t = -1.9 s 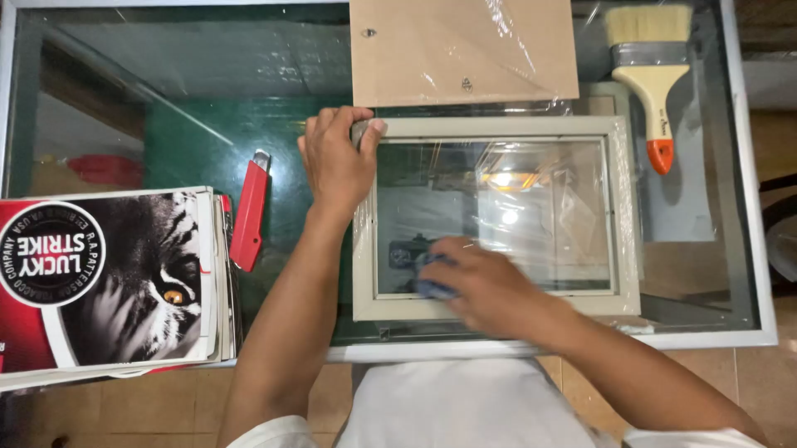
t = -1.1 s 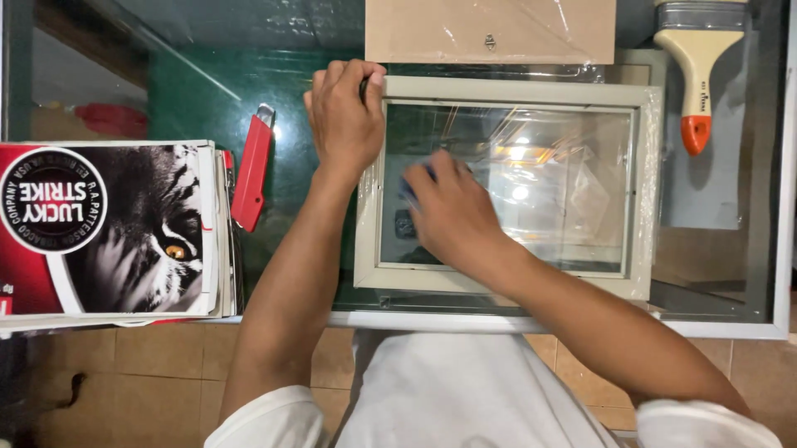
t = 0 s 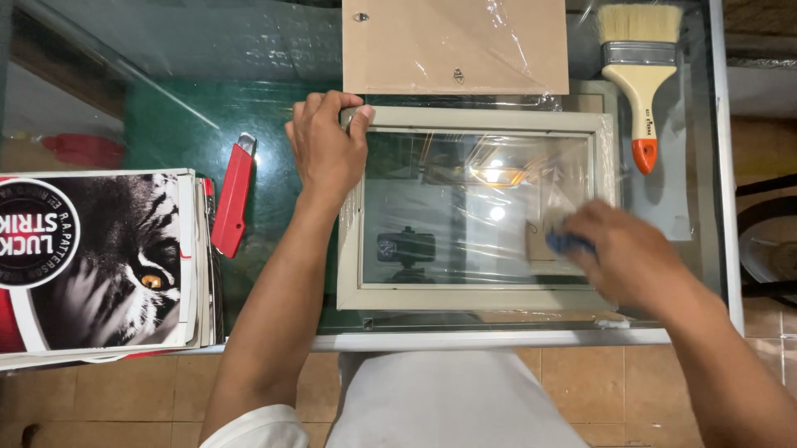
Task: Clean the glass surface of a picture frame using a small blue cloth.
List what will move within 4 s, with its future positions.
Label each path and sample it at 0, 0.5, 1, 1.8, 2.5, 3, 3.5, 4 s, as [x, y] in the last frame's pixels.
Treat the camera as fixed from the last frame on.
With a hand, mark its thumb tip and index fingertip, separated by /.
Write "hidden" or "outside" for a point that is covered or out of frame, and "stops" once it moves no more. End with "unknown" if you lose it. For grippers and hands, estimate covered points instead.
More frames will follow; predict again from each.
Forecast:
small blue cloth: [567, 243] [414, 254] [586, 251] [571, 200] [561, 161] [384, 159] [542, 135] [367, 142]
right hand: [570, 249]/[563, 231] [433, 268]/[404, 246] [590, 266]/[583, 245] [569, 210]/[586, 195] [554, 176]/[579, 160] [387, 176]/[390, 154] [522, 153]/[551, 134] [375, 159]/[367, 131]

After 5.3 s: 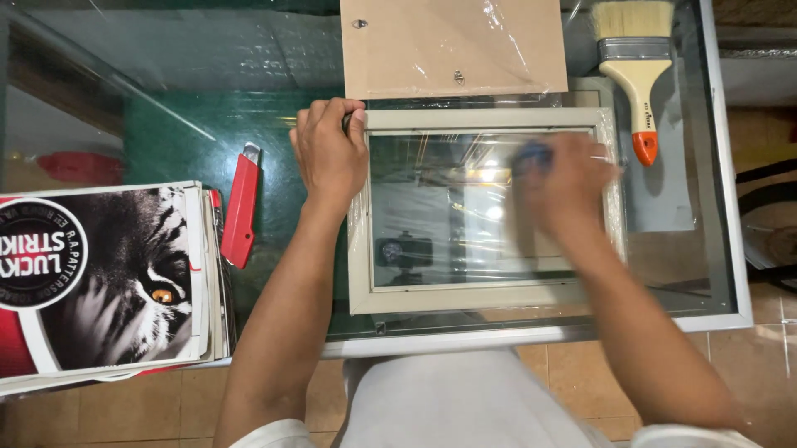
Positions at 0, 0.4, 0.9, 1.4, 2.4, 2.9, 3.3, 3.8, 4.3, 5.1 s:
small blue cloth: [533, 158] [418, 170] [584, 147] [394, 160] [523, 143] [399, 159] [390, 212] [378, 165] [546, 147] [561, 252]
right hand: [533, 167]/[542, 144] [420, 190]/[420, 160] [580, 159]/[597, 138] [395, 180]/[400, 150] [516, 155]/[528, 139] [400, 171]/[402, 146] [400, 226]/[386, 201] [383, 180]/[375, 159] [544, 156]/[541, 142] [583, 273]/[552, 256]

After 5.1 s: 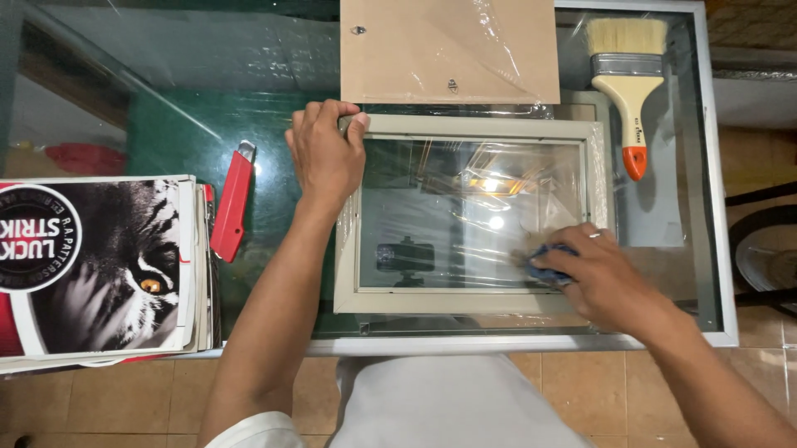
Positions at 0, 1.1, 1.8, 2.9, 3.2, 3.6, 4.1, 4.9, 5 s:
small blue cloth: [548, 263] [527, 216] [553, 186] [556, 157] [400, 162] [375, 207] [385, 166] [440, 178] [440, 157]
right hand: [569, 284]/[538, 266] [520, 224]/[533, 204] [547, 201]/[559, 180] [544, 168]/[564, 152] [399, 172]/[402, 152] [382, 220]/[377, 203] [392, 176]/[386, 158] [446, 190]/[439, 170] [438, 165]/[438, 146]

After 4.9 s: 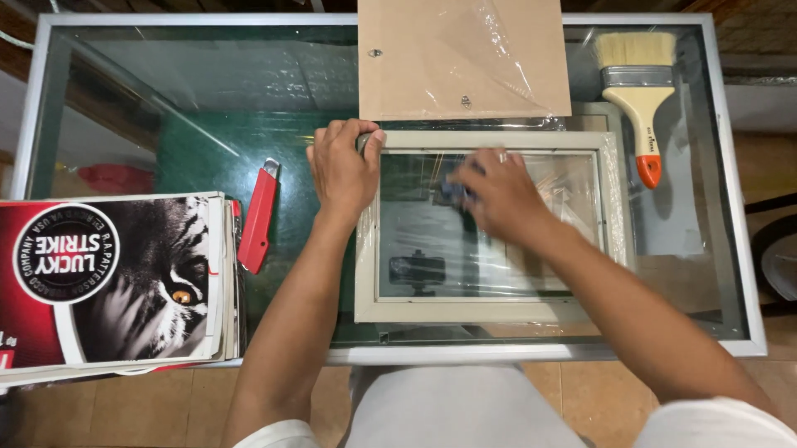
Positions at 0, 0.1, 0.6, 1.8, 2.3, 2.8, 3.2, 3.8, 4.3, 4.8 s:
small blue cloth: [456, 190] [455, 170] [475, 244] [491, 199] [511, 181] [531, 264] [539, 157] [546, 266] [395, 261] [564, 213]
right hand: [462, 202]/[455, 182] [454, 177]/[453, 160] [489, 258]/[470, 240] [487, 206]/[485, 190] [511, 189]/[511, 173] [529, 277]/[520, 261] [533, 167]/[533, 147] [540, 279]/[534, 261] [405, 274]/[383, 262] [554, 221]/[567, 208]

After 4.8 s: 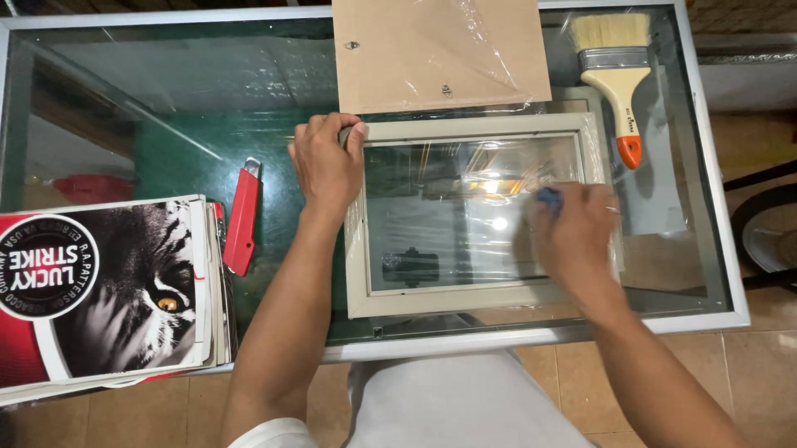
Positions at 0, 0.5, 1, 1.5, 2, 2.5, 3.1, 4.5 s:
small blue cloth: [548, 199] [429, 183] [490, 160] [508, 156] [383, 162] [562, 151] [369, 156] [479, 256]
right hand: [538, 208]/[550, 194] [435, 199]/[433, 177] [485, 175]/[499, 156] [504, 167]/[513, 146] [392, 177]/[387, 155] [556, 163]/[575, 148] [377, 173]/[367, 154] [503, 269]/[471, 266]

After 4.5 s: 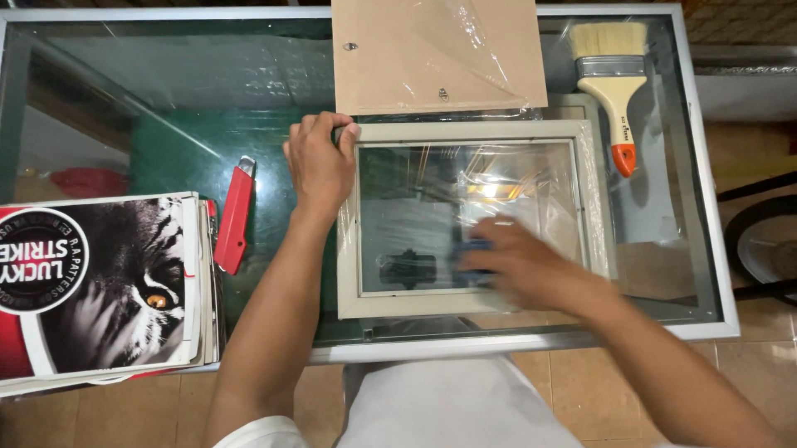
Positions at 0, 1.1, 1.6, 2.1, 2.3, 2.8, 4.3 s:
small blue cloth: [472, 259] [550, 227] [423, 204] [388, 167] [367, 156] [556, 148] [377, 186]
right hand: [496, 273]/[464, 268] [568, 242]/[538, 235] [428, 217]/[421, 197] [390, 179]/[396, 156] [373, 172]/[372, 147] [553, 156]/[570, 144] [380, 201]/[383, 184]

